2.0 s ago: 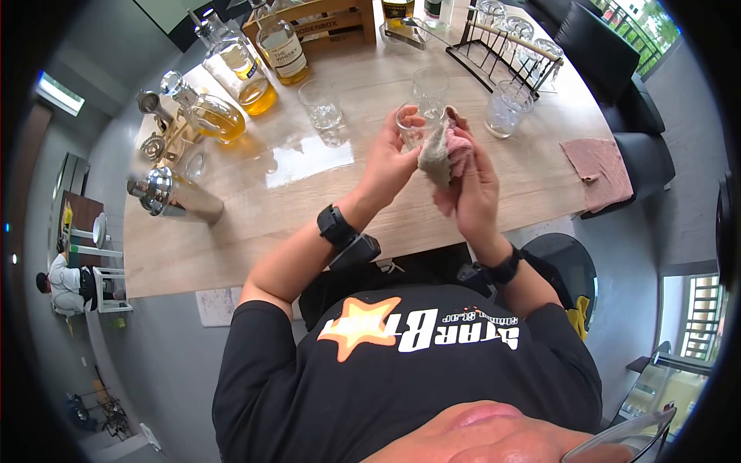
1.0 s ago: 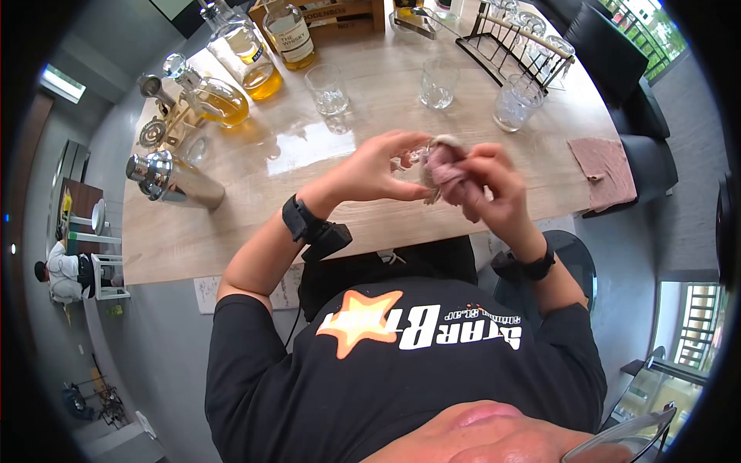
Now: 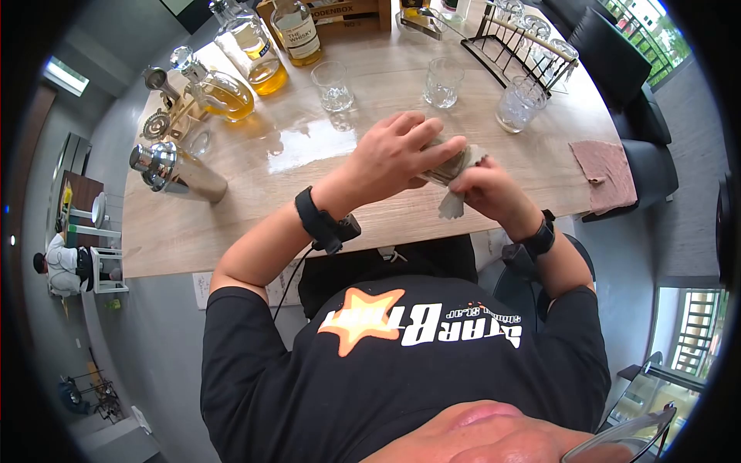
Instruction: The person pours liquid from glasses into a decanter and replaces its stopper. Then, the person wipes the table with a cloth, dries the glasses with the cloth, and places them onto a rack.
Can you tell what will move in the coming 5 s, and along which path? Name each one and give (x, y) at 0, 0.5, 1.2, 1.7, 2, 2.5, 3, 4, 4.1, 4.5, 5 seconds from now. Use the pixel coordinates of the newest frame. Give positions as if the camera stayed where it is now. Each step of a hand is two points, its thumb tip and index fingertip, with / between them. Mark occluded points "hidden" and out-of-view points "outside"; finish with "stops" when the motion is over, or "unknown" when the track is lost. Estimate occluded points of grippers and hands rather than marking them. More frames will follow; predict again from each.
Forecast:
grey and pink cloth: (455, 174) (498, 130) (443, 183) (514, 176) (553, 188) (553, 195) (558, 186) (481, 132) (456, 119) (421, 195) (430, 168)
clear glass tumbler: (440, 160) (404, 122) (455, 160) (473, 43) (470, 7) (476, 14) (484, 19) (479, 17) stops
clear glass tumbler: (333, 87) (333, 87) (333, 87) (333, 87) (333, 87) (333, 87) (333, 87) (355, 108) (376, 128) (394, 187) (407, 164)
left hand: (420, 178)/(464, 143) (423, 152)/(402, 88) (442, 180)/(472, 137) (473, 54)/(510, 24) outside (474, 9)/(496, 17) (482, 22)/(514, 18) (374, 120)/(353, 84) (396, 148)/(385, 103) (401, 214)/(414, 185) (398, 189)/(424, 146)
right hand: (454, 181)/(435, 157) (507, 157)/(494, 159) (478, 125)/(446, 117) (550, 174)/(536, 165) (585, 194)/(578, 176) (586, 202)/(572, 177) (583, 208)/(575, 182) (478, 160)/(477, 133) (461, 153)/(462, 119) (427, 223)/(414, 210) (404, 201)/(398, 196)

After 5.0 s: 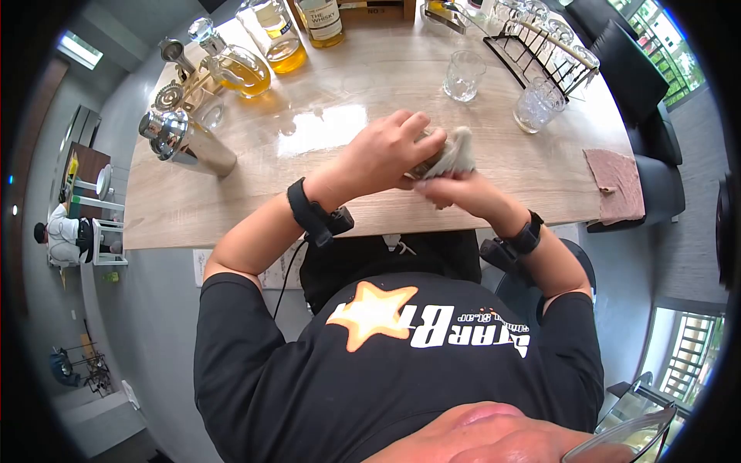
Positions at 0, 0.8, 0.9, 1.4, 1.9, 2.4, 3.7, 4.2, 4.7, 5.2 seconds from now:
grey and pink cloth: (447, 157) (477, 145) (486, 134) (465, 170) (483, 189) (544, 201) (566, 187) (531, 149) (470, 192) (453, 172)
clear glass tumbler: (424, 150) (428, 125) (438, 130) (478, 157) (498, 122) (540, 22) (530, 35) stops
clear glass tumbler: (464, 76) (464, 76) (464, 76) (464, 76) (464, 76) (464, 76) (464, 76) (470, 128) (432, 194) (445, 158)
left hand: (412, 176)/(443, 135) (447, 132)/(441, 105) (456, 141)/(446, 107) (458, 197)/(483, 121) (474, 135)/(521, 103) (537, 10)/(553, 13) (476, 93)/(450, 36) (475, 156)/(485, 110) (427, 214)/(466, 184) (418, 185)/(453, 140)
right hand: (418, 188)/(412, 182) (436, 188)/(427, 168) (454, 159)/(440, 149) (494, 117)/(452, 116) (509, 144)/(490, 140) (586, 193)/(559, 181) (579, 208)/(568, 182) (505, 173)/(508, 153) (459, 230)/(438, 206) (433, 185)/(426, 169)

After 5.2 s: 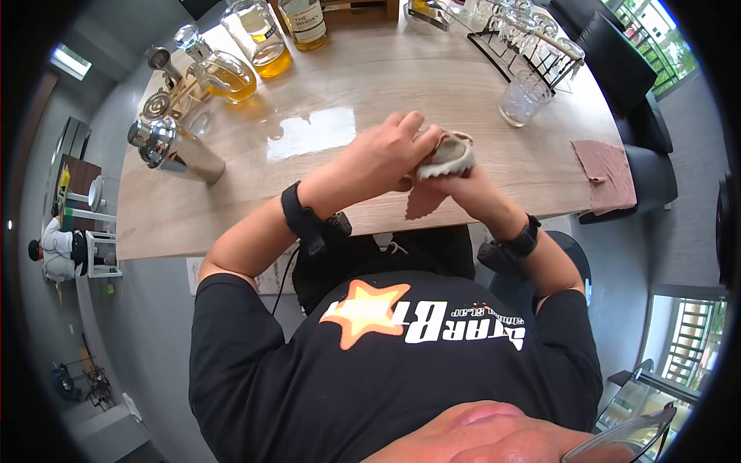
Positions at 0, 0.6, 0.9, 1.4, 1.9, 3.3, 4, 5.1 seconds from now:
grey and pink cloth: (439, 168) (504, 154) (481, 131) (455, 165) (463, 139) (509, 179) (544, 191) (589, 211)
clear glass tumbler: (431, 154) (409, 118) (446, 135) (465, 164) (319, 115) (443, 58) (550, 50) (566, 67)
left hand: (405, 183)/(438, 136) (428, 146)/(405, 100) (452, 167)/(442, 106) (440, 173)/(466, 120) (340, 150)/(302, 96) (445, 88)/(442, 26) (555, 56)/(571, 33) (582, 217)/(597, 192)
right hand: (420, 182)/(412, 166) (502, 183)/(484, 157) (501, 164)/(448, 122) (495, 114)/(430, 118) (454, 176)/(457, 129) (491, 206)/(491, 175) (526, 200)/(533, 185) (597, 211)/(598, 185)

